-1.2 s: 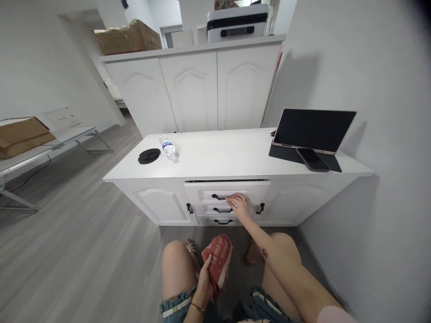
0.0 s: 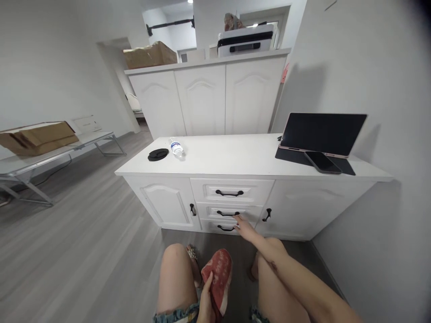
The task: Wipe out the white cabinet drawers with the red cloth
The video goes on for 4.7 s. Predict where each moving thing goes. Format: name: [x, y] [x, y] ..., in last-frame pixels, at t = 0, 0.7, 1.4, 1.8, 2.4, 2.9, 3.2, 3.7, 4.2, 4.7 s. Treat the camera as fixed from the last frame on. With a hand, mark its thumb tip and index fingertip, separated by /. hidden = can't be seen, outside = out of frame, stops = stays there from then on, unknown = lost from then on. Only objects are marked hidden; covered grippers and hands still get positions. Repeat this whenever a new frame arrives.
red cloth: [220, 276] [223, 275] [226, 290] [215, 257] [210, 210] [215, 221] [217, 227] [214, 215] [214, 214] [240, 217]
white drawer with black handle: [228, 213] [228, 215] [229, 226] [232, 235] [231, 238] [232, 241] [231, 241] [232, 243] stops
left hand: [214, 272]/[217, 265] [217, 272]/[224, 268] [218, 288]/[221, 278] [210, 265]/[209, 251] [212, 217]/[213, 213] unknown
right hand: [237, 226]/[231, 218] [231, 224]/[228, 217] [231, 247]/[229, 244] [233, 264]/[230, 266] [234, 267]/[232, 264] [234, 267]/[231, 264] [234, 266]/[231, 264] [235, 266]/[231, 270] stops

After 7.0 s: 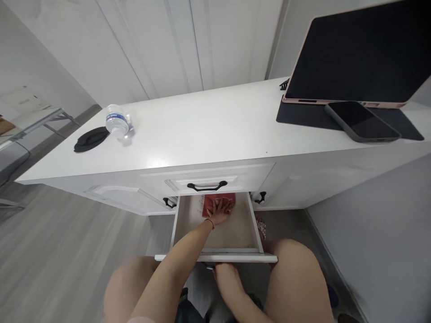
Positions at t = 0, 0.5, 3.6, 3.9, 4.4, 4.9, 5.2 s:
red cloth: [218, 205] [227, 222] [220, 218] [198, 221] [175, 225] [178, 237] [205, 239]
white drawer with black handle: [216, 237] [215, 240] [214, 220] stops
left hand: [230, 212]/[228, 201] [230, 217]/[234, 214] [226, 235]/[240, 227] [203, 236]/[218, 227] [183, 239]/[196, 227] [185, 235]/[185, 225] [195, 228]/[197, 226]
right hand: [221, 268]/[215, 267] [217, 269]/[216, 264] [219, 261]/[208, 250] [219, 255]/[209, 250] [242, 229]/[235, 215] [252, 233]/[238, 215] [256, 226]/[238, 214]

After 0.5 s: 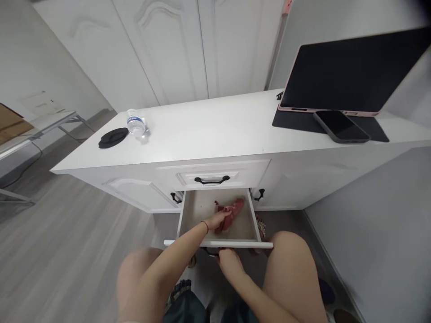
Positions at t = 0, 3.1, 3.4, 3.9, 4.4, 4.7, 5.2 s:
red cloth: [229, 215] [222, 209] [203, 212] [183, 215] [184, 228] [208, 231] [234, 225]
white drawer with black handle: [218, 228] [217, 211] stops
left hand: [232, 211]/[236, 209] [228, 225]/[241, 218] [207, 225]/[221, 218] [189, 228]/[201, 217] [190, 225]/[190, 217] [200, 220]/[202, 218] [217, 222]/[221, 221]
right hand: [219, 256]/[218, 253] [221, 249]/[211, 240] [221, 243]/[212, 239] [242, 219]/[236, 207] [251, 224]/[239, 207] [255, 217]/[239, 207] [253, 218]/[240, 206]

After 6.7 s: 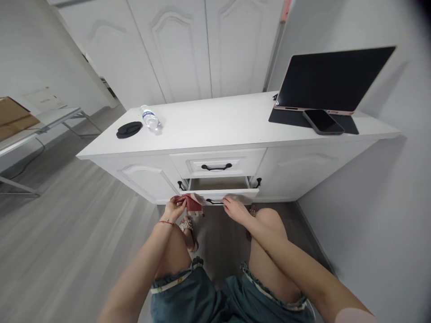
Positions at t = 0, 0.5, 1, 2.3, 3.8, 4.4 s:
red cloth: [191, 204] [180, 207] [181, 206] [221, 238] [218, 240] [213, 197]
white drawer with black handle: [218, 192] [217, 192] [217, 187] [196, 195] stops
left hand: [178, 198]/[175, 198] [167, 203]/[169, 202] [169, 203]/[169, 204] [209, 224]/[214, 224] [217, 237]/[224, 235] [203, 192]/[207, 187]
right hand: [226, 205]/[222, 203] [221, 204]/[219, 204] [220, 195]/[218, 194] [225, 235]/[222, 228] [228, 227]/[225, 224] [221, 202]/[221, 194]

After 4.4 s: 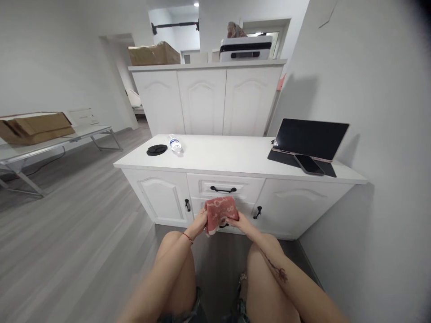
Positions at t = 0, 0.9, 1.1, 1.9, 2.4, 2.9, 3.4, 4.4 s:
red cloth: [220, 214] [208, 210] [206, 212] [204, 214] [191, 214] [171, 221] [173, 202] [231, 203]
white drawer with black handle: [224, 188] [224, 188] [224, 188] [224, 188] [224, 188] [225, 196] [227, 204] [227, 213]
left hand: [213, 207]/[216, 204] [200, 203]/[206, 202] [199, 203]/[206, 201] [198, 211]/[201, 206] [187, 213]/[188, 207] [159, 223]/[166, 215] [154, 198]/[161, 191] [241, 221]/[238, 207]

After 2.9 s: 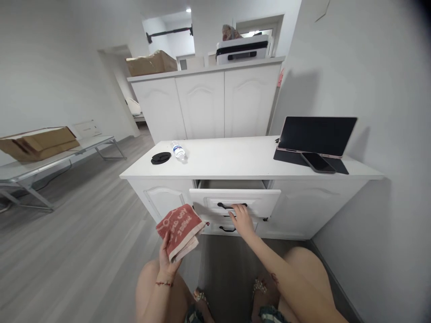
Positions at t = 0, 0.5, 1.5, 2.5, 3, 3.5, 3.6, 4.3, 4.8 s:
red cloth: [181, 230] [183, 213] [240, 207] [251, 198] [247, 192] [221, 191] [216, 192] [223, 204] [230, 215]
white drawer with black handle: [233, 200] [237, 209] [239, 218] [234, 217] [235, 218] [239, 217] stops
left hand: [169, 233]/[175, 225] [163, 210]/[171, 203] [253, 226]/[247, 210] [254, 218]/[258, 200] [254, 200]/[255, 192] [223, 203]/[228, 192] [218, 203]/[224, 193] unknown
right hand: [230, 210]/[229, 207] [232, 232]/[231, 232] [234, 248]/[233, 247] stops

